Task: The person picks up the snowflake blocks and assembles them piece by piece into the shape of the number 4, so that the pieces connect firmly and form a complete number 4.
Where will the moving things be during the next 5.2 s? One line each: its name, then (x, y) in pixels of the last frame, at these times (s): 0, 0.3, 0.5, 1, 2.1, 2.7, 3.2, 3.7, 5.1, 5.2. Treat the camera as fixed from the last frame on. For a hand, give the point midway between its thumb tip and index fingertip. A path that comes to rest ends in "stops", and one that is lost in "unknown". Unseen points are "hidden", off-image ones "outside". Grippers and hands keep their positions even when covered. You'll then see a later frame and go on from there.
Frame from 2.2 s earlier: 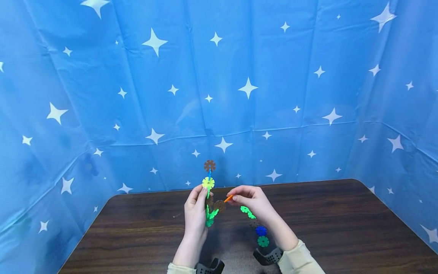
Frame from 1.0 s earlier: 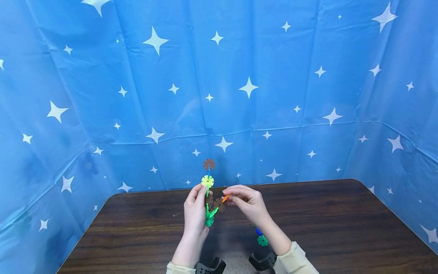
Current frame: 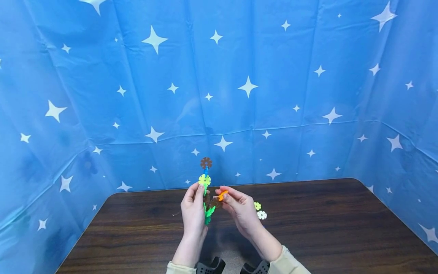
dark blue snowflake block: (261, 230) (261, 230) (261, 230) (261, 230) (261, 230) (261, 228) (259, 218) (242, 187) (232, 193) (232, 193)
right hand: (217, 186) (217, 187) (217, 187) (227, 182) (252, 221) (253, 223) (250, 209) (236, 181) (227, 187) (227, 187)

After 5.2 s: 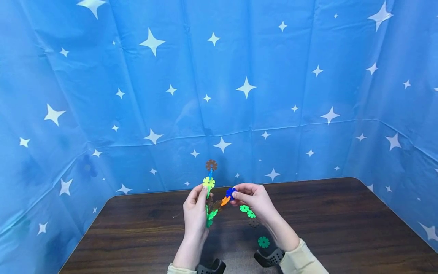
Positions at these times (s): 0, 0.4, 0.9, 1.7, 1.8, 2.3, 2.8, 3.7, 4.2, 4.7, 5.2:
dark green snowflake block: (264, 242) (264, 242) (264, 242) (263, 242) (263, 242) (263, 241) (262, 228) (244, 188) (242, 192) stops
right hand: (227, 188) (227, 188) (244, 201) (254, 232) (254, 233) (255, 235) (252, 219) (239, 183) (238, 186) stops

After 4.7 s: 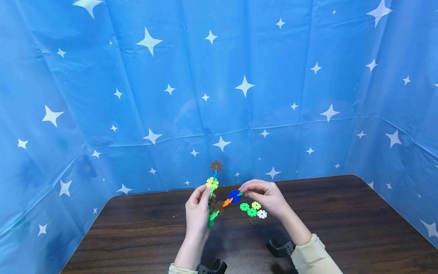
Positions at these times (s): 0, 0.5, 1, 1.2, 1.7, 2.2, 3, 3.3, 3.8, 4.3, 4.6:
white snowflake block: (262, 214) (262, 214) (262, 214) (262, 214) (262, 214) (261, 214) (257, 198) (255, 190) stops
right hand: (237, 188) (237, 187) (246, 188) (249, 195) (253, 206) (254, 209) (251, 193) (248, 184) stops

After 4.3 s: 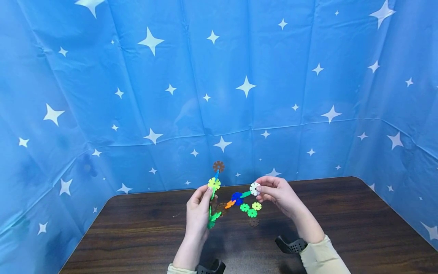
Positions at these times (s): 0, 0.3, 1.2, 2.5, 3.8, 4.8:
multicolored snowflake block assembly: (214, 199) (215, 199) (216, 199) (217, 200) (222, 201) (224, 207)
orange snowflake block: (230, 204) (231, 205) (231, 205) (230, 206) (236, 207) (236, 213)
dark blue snowflake block: (237, 199) (237, 199) (238, 200) (237, 201) (242, 203) (243, 207)
dark green snowflake block: (246, 194) (246, 195) (247, 195) (246, 197) (251, 197) (250, 202)
left hand: (209, 183) (209, 183) (210, 183) (211, 184) (226, 192) (222, 190)

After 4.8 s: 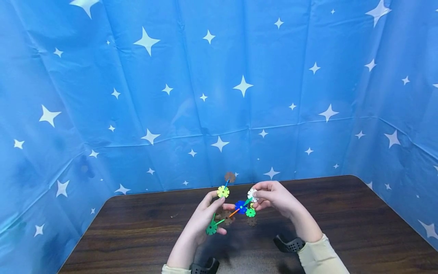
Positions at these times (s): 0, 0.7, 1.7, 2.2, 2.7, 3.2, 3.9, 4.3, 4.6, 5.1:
multicolored snowflake block assembly: (222, 207) (222, 196) (210, 195) (210, 195) (209, 195) (209, 196) (206, 194) stops
orange snowflake block: (233, 213) (235, 198) (224, 200) (224, 201) (222, 202) stops
dark blue snowflake block: (241, 207) (242, 195) (231, 197) (231, 199) (229, 199) stops
dark green snowflake block: (248, 202) (249, 191) (238, 194) (237, 195) stops
white snowflake block: (253, 195) (255, 188) (245, 191) (244, 191) (242, 192) stops
left hand: (220, 190) (212, 187) (222, 188) stops
right hand: (245, 190) (247, 183) (237, 186) (236, 186) (236, 186) (236, 187) (245, 201) (246, 214) stops

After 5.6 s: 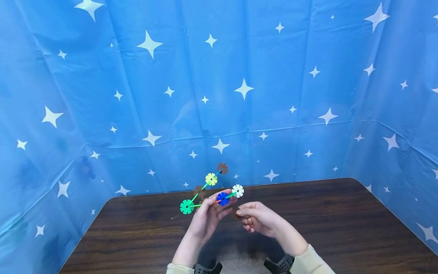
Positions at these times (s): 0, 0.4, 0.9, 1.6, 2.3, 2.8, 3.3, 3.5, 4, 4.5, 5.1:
brown snowflake block: (239, 214) (229, 215) (229, 214) stops
yellow snowflake block: (254, 208) (254, 208) (254, 208) (254, 208) (254, 208) (254, 208) (254, 208) (253, 208) (254, 208) (251, 207) (238, 221)
right hand: (231, 208) (227, 212) (225, 210) (226, 210) (224, 209) (241, 201) (248, 200) (246, 201) (247, 203) (245, 204) (234, 216)

